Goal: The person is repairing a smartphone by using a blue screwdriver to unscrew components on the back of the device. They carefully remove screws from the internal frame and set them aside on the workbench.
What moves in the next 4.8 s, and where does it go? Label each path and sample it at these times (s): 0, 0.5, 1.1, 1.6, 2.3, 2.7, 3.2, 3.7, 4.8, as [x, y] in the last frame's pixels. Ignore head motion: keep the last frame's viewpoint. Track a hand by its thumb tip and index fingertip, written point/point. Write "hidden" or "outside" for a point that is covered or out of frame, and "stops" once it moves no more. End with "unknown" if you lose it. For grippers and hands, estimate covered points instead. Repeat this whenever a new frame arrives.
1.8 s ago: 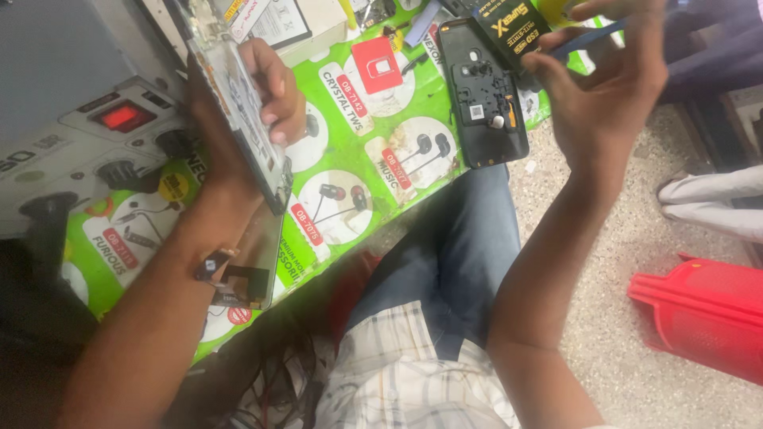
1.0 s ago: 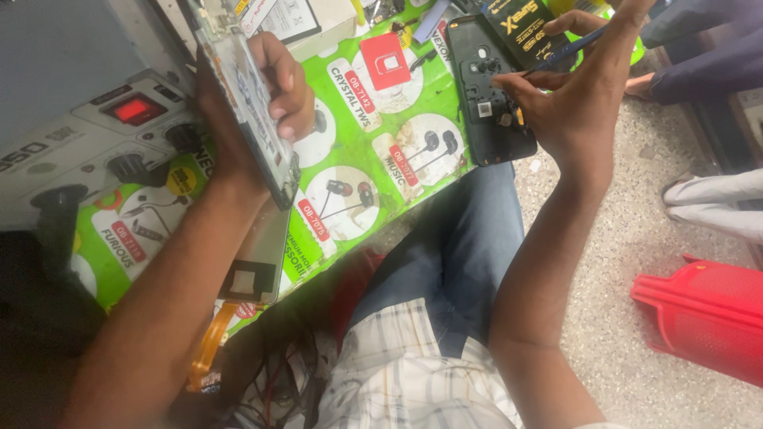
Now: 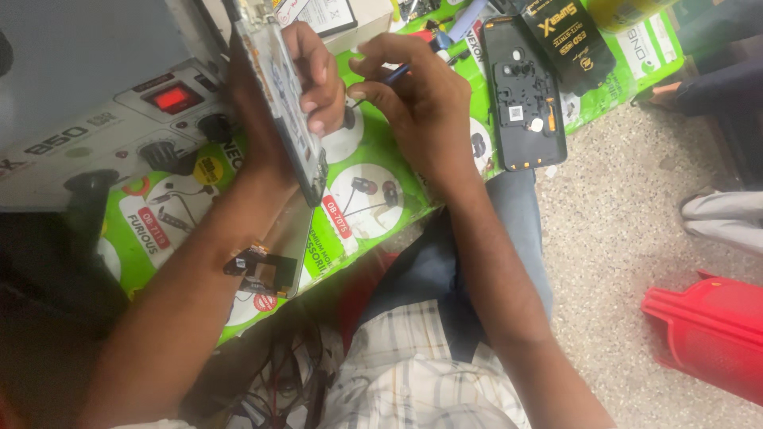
opened smartphone chassis: [278, 93] [272, 92] [275, 78] [283, 84] [280, 80] [274, 78] [266, 85] [266, 98] [498, 14]
blue screwdriver: [393, 76] [463, 47] [636, 48] [628, 64] [602, 153] [615, 185] [610, 262] hidden [603, 162]
black phone back cover: [525, 93] [525, 93] [525, 93] [525, 93] [537, 96] [534, 131] [518, 252] [431, 221] hidden
left hand: [254, 22]/[310, 82] [242, 24]/[298, 80] [255, 23]/[304, 82] [259, 21]/[310, 85] [269, 16]/[310, 81] [262, 23]/[300, 86] [242, 15]/[291, 81] [231, 24]/[284, 84] outside
right hand: [360, 87]/[372, 47] [426, 44]/[448, 6] [579, 58]/[655, 12] [547, 45]/[662, 7] [571, 132]/[564, 165] [582, 186]/[583, 214] [582, 279]/[590, 302] [461, 208]/[471, 217] [576, 201]/[554, 192]

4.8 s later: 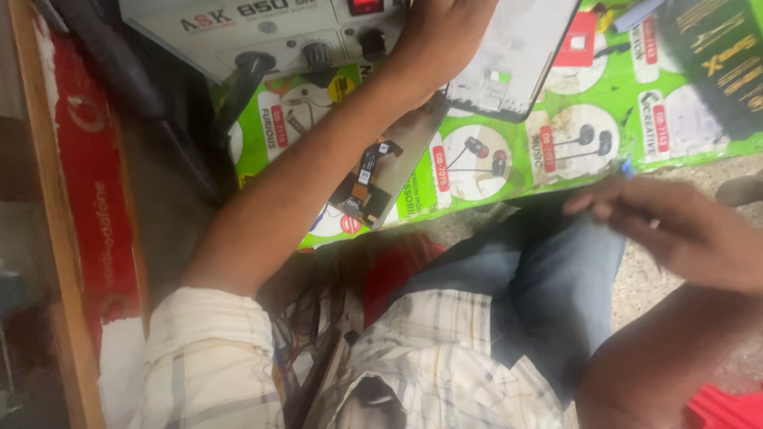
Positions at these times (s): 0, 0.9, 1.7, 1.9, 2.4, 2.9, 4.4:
opened smartphone chassis: [519, 30] [428, 96] [445, 143] [447, 145] [449, 135] [444, 134] [478, 90]
blue screwdriver: [627, 173] [597, 47] [617, 71] [564, 84] [570, 77] [565, 83] [611, 54]
left hand: outside/[468, 16] [428, 80]/[434, 75] [447, 125]/[451, 122] [452, 131]/[457, 126] [427, 113]/[448, 93] [434, 94]/[439, 83] [391, 84]/[447, 48]
right hand: [598, 212]/[575, 203] outside [584, 49]/[578, 45] [506, 98]/[534, 81] [512, 94]/[551, 86] [506, 103]/[543, 97] [556, 43]/[594, 33]

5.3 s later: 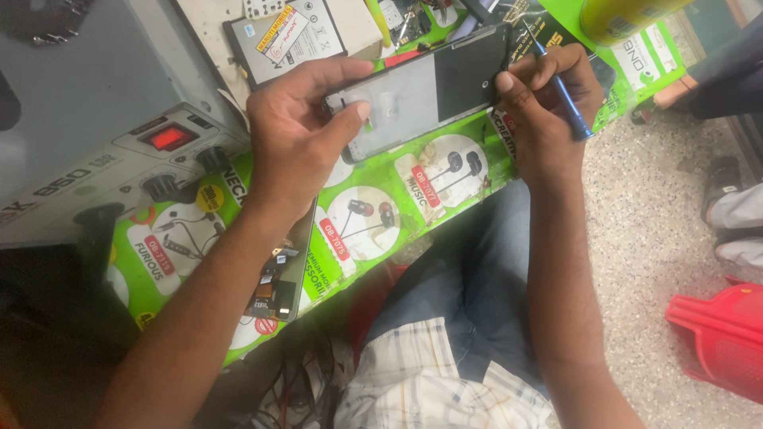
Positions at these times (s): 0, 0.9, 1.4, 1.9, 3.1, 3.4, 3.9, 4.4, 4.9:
opened smartphone chassis: [417, 95] [409, 95] [437, 120] [428, 153] [377, 140] [380, 139] stops
blue screwdriver: [558, 86] [571, 88] [557, 88] [522, 105] [466, 227] [458, 228] [462, 217] stops
left hand: [364, 109]/[365, 69] [383, 115]/[406, 131] [401, 164]/[402, 73] [407, 166]/[407, 156] [386, 154]/[379, 94] [384, 159]/[382, 96] [384, 157]/[381, 94] [385, 158]/[383, 89] [385, 160]/[377, 92]
right hand: [499, 69]/[538, 71] [511, 101]/[556, 76] [502, 96]/[543, 80] [480, 106]/[513, 89] [415, 208]/[449, 212] [408, 210]/[445, 214] [415, 203]/[447, 208] [415, 196]/[445, 200] [415, 202]/[442, 206]

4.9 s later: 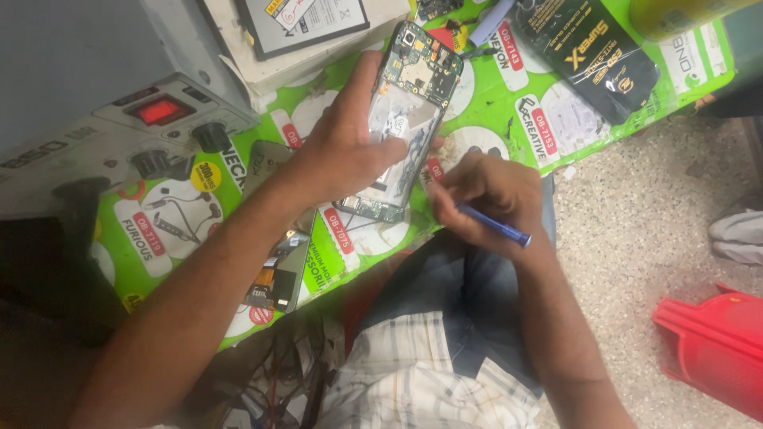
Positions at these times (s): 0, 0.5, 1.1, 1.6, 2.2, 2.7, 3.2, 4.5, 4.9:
opened smartphone chassis: [401, 122] [403, 122] [402, 126] [411, 146] [417, 143] [429, 150] [428, 152] [427, 158] [427, 159]
blue screwdriver: [479, 216] [480, 227] [478, 220] [490, 210] [453, 215] [447, 218] stops
left hand: [401, 143]/[399, 61] [401, 144]/[401, 59] [401, 147]/[394, 60] [407, 128]/[428, 92] [378, 168]/[447, 94] [408, 112]/[460, 97] [410, 120]/[452, 94] [408, 121]/[447, 110] [406, 122]/[444, 110]
right hand: [431, 195]/[461, 203] [431, 197]/[466, 207] [424, 197]/[454, 206] [455, 196]/[477, 186] [412, 199]/[443, 193] [403, 192]/[438, 194] [407, 185]/[440, 191] stops

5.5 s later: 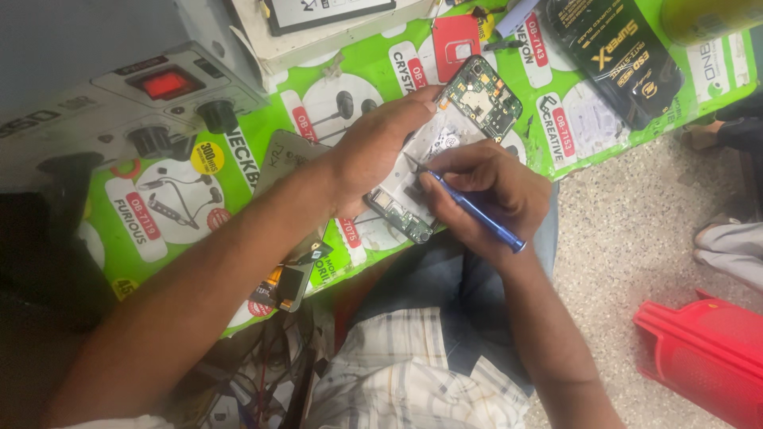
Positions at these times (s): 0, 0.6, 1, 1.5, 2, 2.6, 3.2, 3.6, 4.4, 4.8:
left hand: [427, 108]/[468, 95] [428, 110]/[462, 95] [426, 113]/[464, 97] [428, 113]/[468, 97] [427, 112]/[464, 96] [428, 107]/[470, 94] [433, 115]/[476, 100] [430, 114]/[473, 102] [425, 113]/[453, 97] [426, 116]/[464, 102]

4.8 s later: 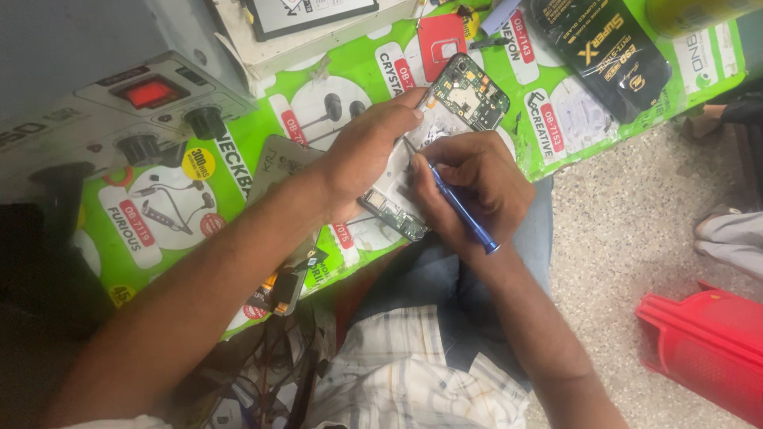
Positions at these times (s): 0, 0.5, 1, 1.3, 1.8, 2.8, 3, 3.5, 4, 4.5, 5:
opened smartphone chassis: [434, 145] [435, 147] [436, 145] [438, 150] [438, 147] [574, 87] [644, 83] [647, 78] [464, 112] [429, 141] [426, 145]
blue screwdriver: [453, 200] [458, 203] [455, 196] [462, 205] [456, 205] [589, 178] [696, 144] [690, 170] [479, 176] [450, 197] [456, 200]
left hand: [415, 114]/[454, 99] [416, 115]/[457, 101] [411, 113]/[445, 97] [419, 120]/[462, 101] [414, 116]/[441, 99] [564, 44]/[588, 61] [669, 19]/[659, 65] [671, 10]/[649, 54] [452, 73]/[467, 40] [409, 111]/[443, 95] [406, 115]/[441, 95]
right hand: [416, 159]/[449, 181] [416, 165]/[451, 185] [419, 154]/[453, 177] [422, 169]/[453, 186] [417, 161]/[451, 183] [581, 105]/[602, 108] [679, 78]/[692, 63] [670, 93]/[658, 78] [448, 122]/[479, 154] [412, 154]/[446, 177] [414, 160]/[447, 181]

